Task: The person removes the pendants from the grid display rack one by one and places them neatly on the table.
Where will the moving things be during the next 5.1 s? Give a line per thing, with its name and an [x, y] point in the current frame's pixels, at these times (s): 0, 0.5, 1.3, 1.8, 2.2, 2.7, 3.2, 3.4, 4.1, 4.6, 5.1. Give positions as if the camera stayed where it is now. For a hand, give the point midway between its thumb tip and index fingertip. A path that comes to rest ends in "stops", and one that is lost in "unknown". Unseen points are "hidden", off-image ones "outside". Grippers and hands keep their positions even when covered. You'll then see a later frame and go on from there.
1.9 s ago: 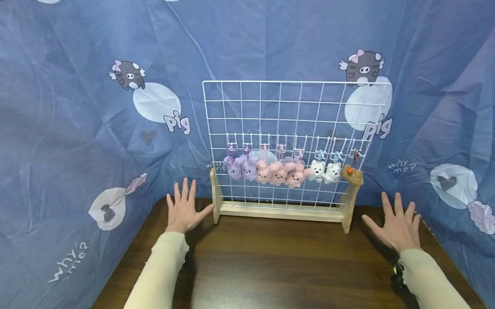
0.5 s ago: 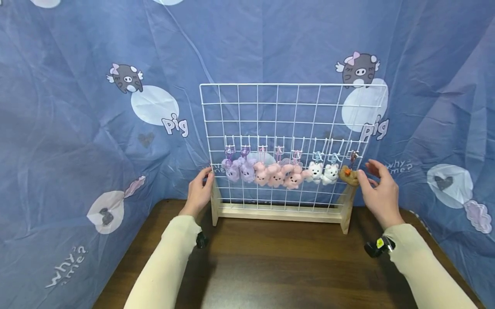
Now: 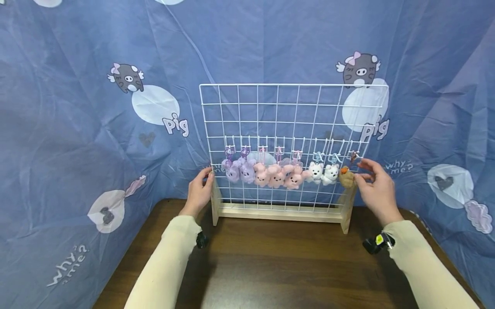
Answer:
brown capybara plush pendant: [347, 179] [345, 176] [346, 177] [342, 176] [347, 179] [346, 180] [351, 184] [350, 185] [354, 181] [357, 184] [347, 191]

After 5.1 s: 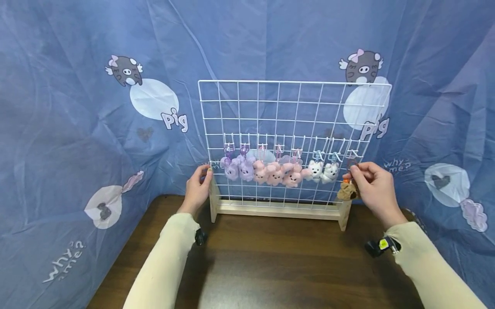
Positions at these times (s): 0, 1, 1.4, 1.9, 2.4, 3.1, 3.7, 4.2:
brown capybara plush pendant: [346, 190] [332, 221] [331, 229] [329, 245] [326, 250] stops
right hand: [343, 168] [327, 196] [323, 206] [319, 221] [316, 230] [315, 234] [317, 222] [330, 185]

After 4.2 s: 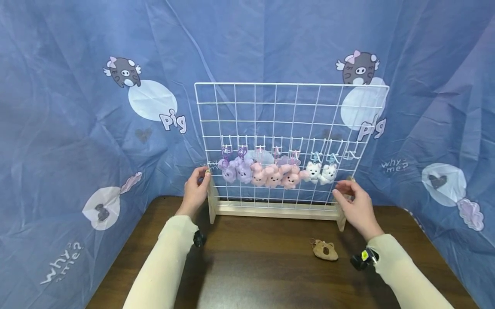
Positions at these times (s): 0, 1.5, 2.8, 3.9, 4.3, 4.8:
white dog plush pendant: [328, 173] [325, 174] [325, 179] [329, 187] [329, 188] [328, 194]
right hand: [328, 185] [327, 165] [323, 166] [326, 168] [327, 169] [324, 175]

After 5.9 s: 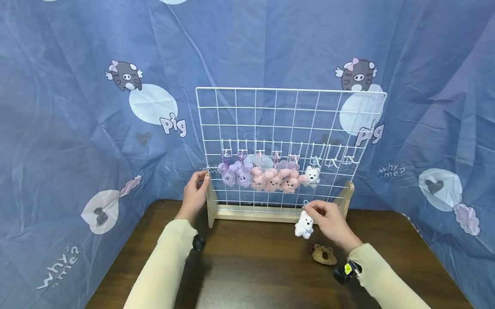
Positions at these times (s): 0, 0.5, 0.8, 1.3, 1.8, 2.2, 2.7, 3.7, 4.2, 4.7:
white dog plush pendant: [304, 225] [298, 236] [297, 242] [295, 248] stops
right hand: [299, 206] [293, 218] [291, 225] [289, 231] [287, 233] [285, 234] [288, 229] [304, 199] [312, 184] [314, 174]

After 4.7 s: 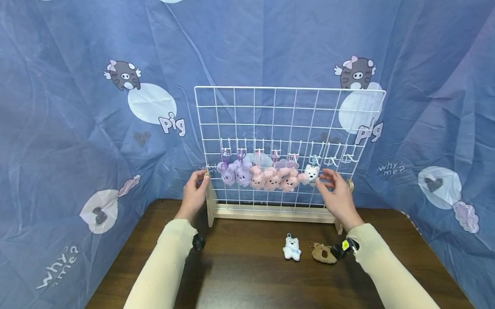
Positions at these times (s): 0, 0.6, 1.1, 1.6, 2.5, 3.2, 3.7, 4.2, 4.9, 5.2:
white dog plush pendant: [310, 175] [309, 174] [309, 176] [310, 180] [311, 182] [309, 189] [310, 188] [302, 195] [283, 216] [277, 226]
right hand: [313, 173] [310, 174] [308, 170] [309, 167] [308, 170] [309, 172] [310, 172] [303, 179] [283, 199] [276, 209]

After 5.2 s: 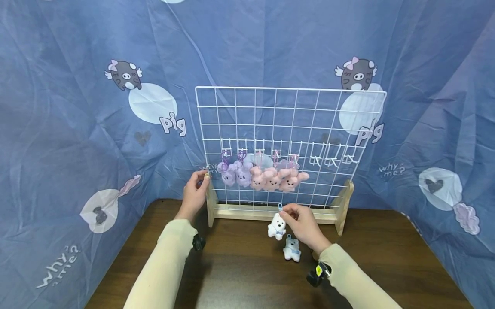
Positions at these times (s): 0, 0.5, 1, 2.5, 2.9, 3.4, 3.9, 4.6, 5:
white dog plush pendant: [277, 227] [271, 239] [268, 245] stops
right hand: [276, 210] [269, 221] [264, 228] [270, 223] [275, 215] [289, 195] [296, 183] [294, 174] [291, 171]

